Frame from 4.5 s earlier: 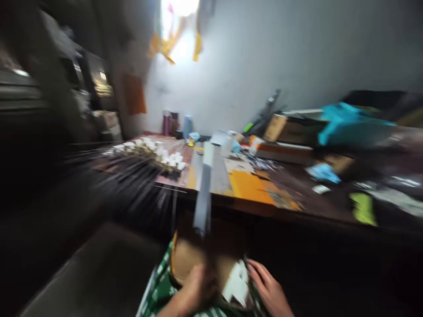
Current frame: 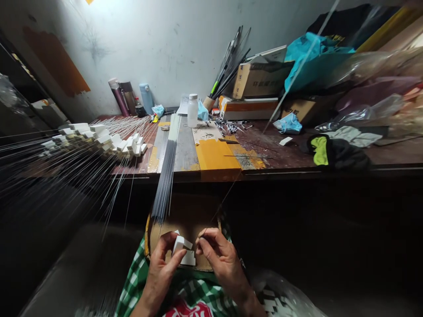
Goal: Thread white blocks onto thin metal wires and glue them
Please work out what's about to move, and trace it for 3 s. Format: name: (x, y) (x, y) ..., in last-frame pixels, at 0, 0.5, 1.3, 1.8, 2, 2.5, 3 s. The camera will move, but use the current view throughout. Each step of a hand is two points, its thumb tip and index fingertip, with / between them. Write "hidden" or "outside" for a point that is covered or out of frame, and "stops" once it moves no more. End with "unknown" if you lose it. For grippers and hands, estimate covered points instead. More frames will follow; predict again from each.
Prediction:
thin metal wire: (254, 148) (276, 146) (314, 213) (310, 198) (307, 184) (269, 150) (246, 158)
small white block: (178, 246) (184, 247) (183, 248) (186, 249) (186, 248) (190, 256) (192, 258)
left hand: (183, 248)/(176, 236) (185, 252)/(183, 238) (183, 253)/(184, 241) (185, 255)/(186, 242) (185, 254)/(185, 242) (187, 260)/(189, 248) (191, 263)/(194, 251)

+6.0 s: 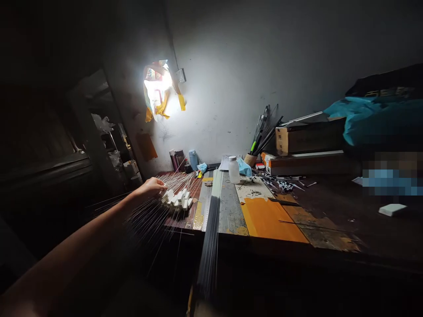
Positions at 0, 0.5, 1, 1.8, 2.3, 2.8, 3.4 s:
thin metal wire: hidden hidden (219, 228) (337, 233) outside (411, 290) (385, 264)

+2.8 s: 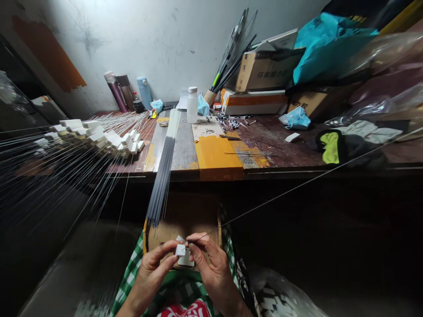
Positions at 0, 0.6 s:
thin metal wire: (307, 180) (299, 167)

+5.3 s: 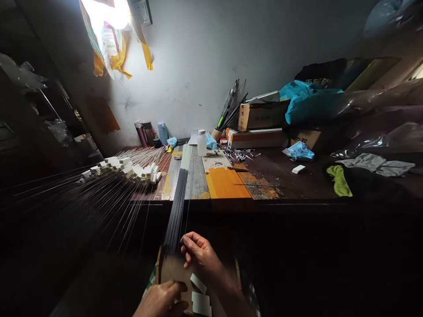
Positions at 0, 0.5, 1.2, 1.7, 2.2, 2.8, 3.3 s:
thin metal wire: (188, 201) (221, 217) (279, 194) (278, 184) (322, 227) (304, 208) (297, 203)
small white block: (198, 283) (198, 280) (191, 270) (189, 270) (202, 277) (204, 278) (202, 283)
right hand: (185, 236)/(183, 244) (219, 297)/(216, 309) (218, 282)/(214, 280) (214, 280)/(210, 278) (213, 282)/(208, 277) (210, 281)/(205, 277) (207, 282)/(203, 283)

